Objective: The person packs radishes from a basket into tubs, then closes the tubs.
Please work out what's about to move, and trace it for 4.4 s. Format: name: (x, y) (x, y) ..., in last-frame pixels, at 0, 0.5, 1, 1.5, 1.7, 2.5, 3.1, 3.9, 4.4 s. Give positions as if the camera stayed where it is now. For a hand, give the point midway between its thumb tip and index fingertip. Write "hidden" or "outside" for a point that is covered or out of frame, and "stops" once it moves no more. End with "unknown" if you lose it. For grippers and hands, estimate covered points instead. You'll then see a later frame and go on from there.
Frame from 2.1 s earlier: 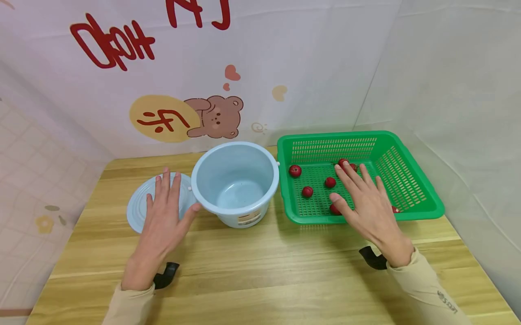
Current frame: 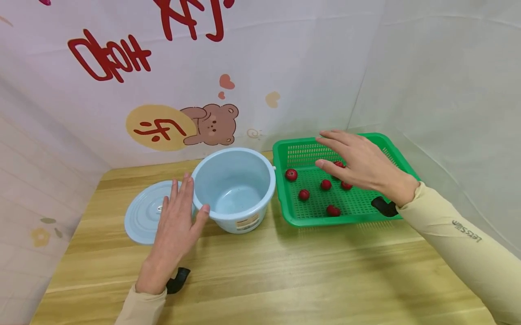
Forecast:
red radish: (291, 175) (291, 175) (291, 175) (291, 175) (291, 175) (290, 174) (296, 158) (306, 145) (296, 151)
right hand: (320, 152) (303, 156) (293, 164) (292, 167) (291, 170) (290, 174) (297, 159) (308, 143) (299, 149)

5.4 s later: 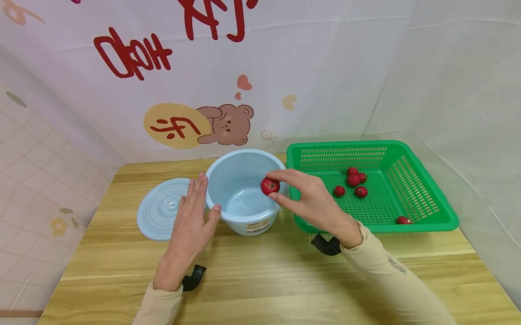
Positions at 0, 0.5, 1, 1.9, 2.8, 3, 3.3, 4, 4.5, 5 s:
red radish: (269, 186) (260, 194) (240, 208) stops
red radish: (316, 200) (316, 200) (316, 200) (316, 200) (316, 200) (316, 200) (316, 200) (316, 200) (316, 197) (319, 186)
right hand: (270, 189) (259, 197) (267, 196) (320, 174) (315, 180) (314, 186) (313, 193) (314, 201) (315, 201) (318, 187)

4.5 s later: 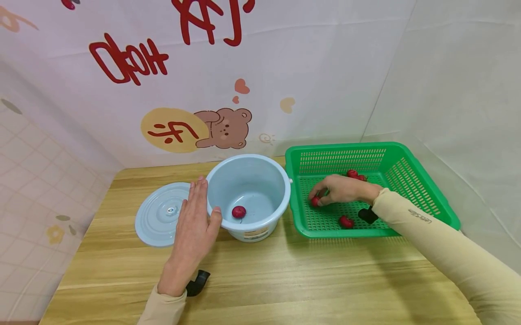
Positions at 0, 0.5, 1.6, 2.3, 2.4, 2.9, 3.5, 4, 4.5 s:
red radish: (316, 200) (318, 189) (320, 177) (301, 180) (297, 181) (276, 188) (261, 193) (259, 195) (271, 215)
right hand: (315, 203) (318, 190) (322, 177) (304, 181) (299, 182) (277, 191) (260, 197) (256, 198) (273, 196)

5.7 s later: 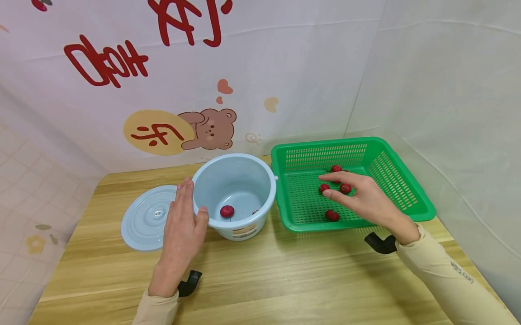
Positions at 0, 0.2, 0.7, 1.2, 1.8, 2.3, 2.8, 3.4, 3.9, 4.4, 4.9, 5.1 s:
red radish: (332, 216) (332, 216) (332, 216) (332, 216) (332, 215) (331, 214) (331, 210) (337, 198) (333, 192) (328, 188) (315, 186) (306, 186)
right hand: (325, 188) (325, 192) (325, 199) (328, 206) (329, 214) (331, 217) (332, 213) (338, 201) (336, 194) (331, 190) (319, 188) (311, 190)

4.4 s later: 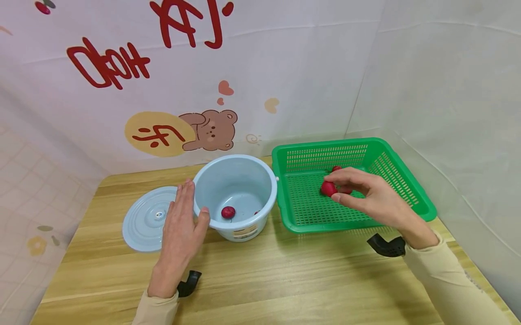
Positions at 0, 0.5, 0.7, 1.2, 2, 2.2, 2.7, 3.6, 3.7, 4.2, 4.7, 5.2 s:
red radish: (329, 189) (316, 186) (308, 186) (285, 185) (253, 184) (247, 186) (244, 190) hidden hidden hidden hidden hidden
right hand: (332, 191) (320, 188) (312, 190) (289, 189) (254, 188) (247, 190) (242, 193) (263, 193) (272, 188) (306, 165) (327, 155) (344, 153)

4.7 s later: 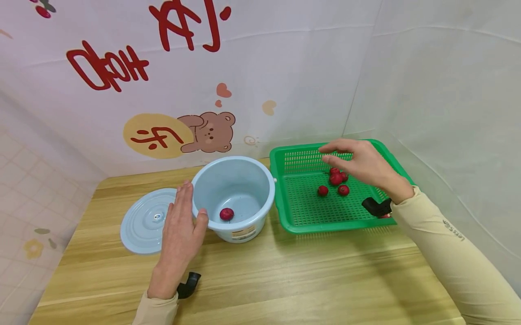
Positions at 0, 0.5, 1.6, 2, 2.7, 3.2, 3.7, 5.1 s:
red radish: (344, 177) (344, 177) (344, 177) (344, 177) (343, 174) (347, 167) (348, 156) (342, 154)
right hand: (324, 156) (340, 154) (345, 170) (343, 173) (342, 175) (347, 169) (349, 156) (345, 153)

